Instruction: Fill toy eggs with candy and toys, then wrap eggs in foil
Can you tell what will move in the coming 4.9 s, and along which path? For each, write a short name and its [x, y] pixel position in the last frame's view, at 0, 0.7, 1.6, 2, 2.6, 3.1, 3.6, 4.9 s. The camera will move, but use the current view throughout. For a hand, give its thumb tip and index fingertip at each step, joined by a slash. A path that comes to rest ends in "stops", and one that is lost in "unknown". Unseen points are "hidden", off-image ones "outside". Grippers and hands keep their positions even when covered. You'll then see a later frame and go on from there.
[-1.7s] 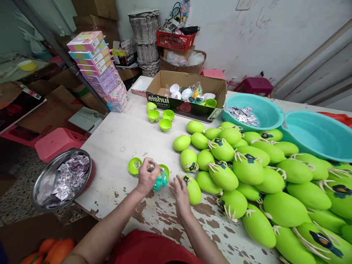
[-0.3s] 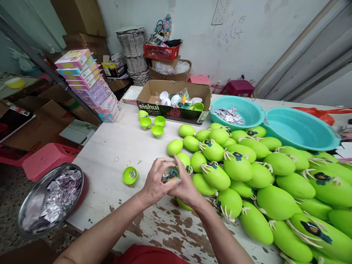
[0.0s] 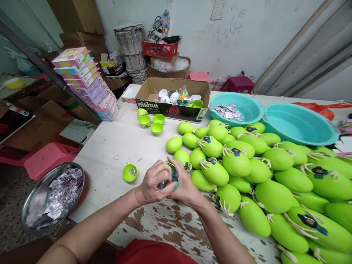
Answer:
bagged teal and orange toy: [172, 176] [171, 181] [193, 181] [191, 196] [193, 204] hidden hidden hidden
plain green egg bottom half: hidden hidden [182, 187] [183, 193] [198, 208] [199, 207] [202, 207] [203, 212]
green egg top half with claw and eye: [157, 129] [157, 129] [159, 176] [162, 180] [181, 203] [184, 204] [182, 204] [184, 209]
left hand: [175, 180]/[172, 183] [187, 194]/[194, 180] [160, 165]/[159, 167] [166, 182]/[162, 172] [186, 204]/[185, 185] [184, 207]/[187, 186] [184, 204]/[183, 186] [190, 211]/[192, 193]
right hand: [166, 190]/[167, 158] [161, 186]/[161, 170] [185, 187]/[189, 178] [183, 204]/[188, 190] [193, 221]/[190, 184] [188, 223]/[190, 186] [186, 228]/[191, 185] [192, 228]/[189, 189]

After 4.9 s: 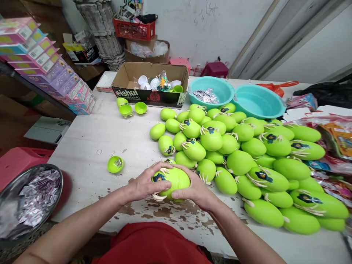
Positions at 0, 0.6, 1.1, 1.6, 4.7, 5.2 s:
green egg top half with claw and eye: [163, 183] [167, 183] [167, 183] [173, 173] hidden hidden
green egg half with claw: [126, 111] [126, 111] [126, 111] [126, 111] [117, 98] [136, 84]
green egg half shell: [122, 102] [122, 102] [122, 102] [122, 102] [121, 99] [129, 86]
left hand: [169, 184]/[172, 170] [173, 175]/[172, 168] [173, 165]/[175, 171] [185, 167]/[181, 163] [119, 96]/[119, 95] [169, 83]/[164, 75]
right hand: [171, 197]/[170, 167] [173, 194]/[175, 169] [176, 199]/[182, 175] [189, 169]/[177, 171] unknown

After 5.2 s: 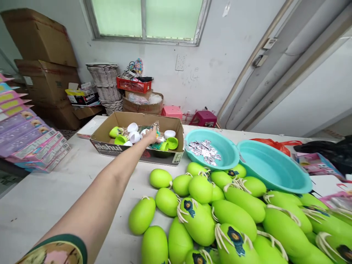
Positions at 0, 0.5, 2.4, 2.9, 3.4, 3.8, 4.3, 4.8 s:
bagged teal and orange toy: [157, 133] [171, 245] hidden hidden hidden outside outside outside
left hand: [161, 137]/[156, 128] outside unknown

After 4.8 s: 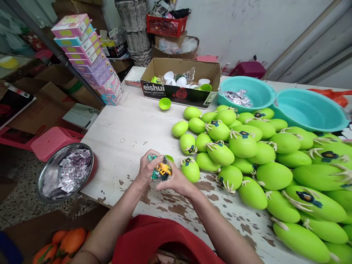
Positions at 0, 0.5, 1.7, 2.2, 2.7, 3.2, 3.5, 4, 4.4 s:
plain green egg bottom half: [169, 159] [169, 159] [175, 162] [191, 161] [196, 158] [191, 156] [196, 140] [201, 134] [200, 133]
bagged teal and orange toy: [160, 169] [160, 190] [160, 156] [175, 159] [176, 162] [175, 164] [180, 153] [189, 146] [196, 143]
left hand: [164, 157]/[159, 159] [166, 182]/[166, 179] [167, 158]/[168, 156] [180, 163]/[179, 151] [180, 171]/[180, 160] [182, 163]/[176, 165] [191, 157]/[187, 146] [203, 152]/[203, 141] [176, 110]/[174, 105]
right hand: [154, 186]/[158, 162] [157, 205]/[155, 184] [165, 174]/[171, 153] [170, 173]/[174, 152] [173, 177]/[175, 149] [171, 178]/[171, 150] [177, 162]/[177, 139] [181, 152]/[179, 143] [192, 148]/[194, 138]

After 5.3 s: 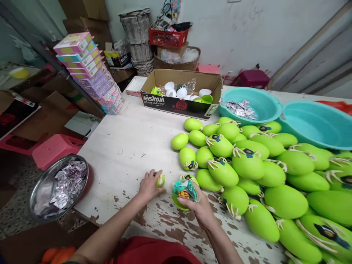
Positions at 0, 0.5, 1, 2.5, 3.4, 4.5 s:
plain green egg bottom half: [180, 201] [190, 206] [193, 210] [213, 225] [208, 230] [202, 226]
green egg top half with claw and eye: [160, 180] [181, 202] [180, 209] [194, 220] [190, 226] [183, 220]
bagged teal and orange toy: [185, 191] [190, 197] [195, 204] [206, 219] hidden hidden
left hand: [161, 184]/[159, 169] [184, 216]/[182, 184] [184, 223]/[185, 192] [197, 223]/[192, 189] [191, 246]/[206, 223] [187, 243]/[197, 211]
right hand: [178, 196]/[183, 181] [179, 212]/[181, 192] [181, 221]/[180, 198] [196, 250]/[197, 195] [201, 259]/[190, 204] [193, 250]/[186, 203]

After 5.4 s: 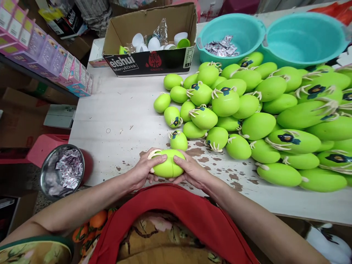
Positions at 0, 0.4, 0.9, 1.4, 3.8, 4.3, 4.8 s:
plain green egg bottom half: [178, 164] [174, 170] [179, 161] [177, 164] hidden hidden [202, 168]
green egg top half with claw and eye: [161, 164] [158, 170] [163, 161] [171, 166] [162, 153] [162, 153] [187, 161]
left hand: [168, 154]/[165, 152] [166, 155]/[164, 160] [171, 154]/[168, 153] [168, 172]/[168, 155] unknown
right hand: [171, 155]/[169, 153] [170, 155]/[168, 159] [172, 165]/[175, 152] unknown

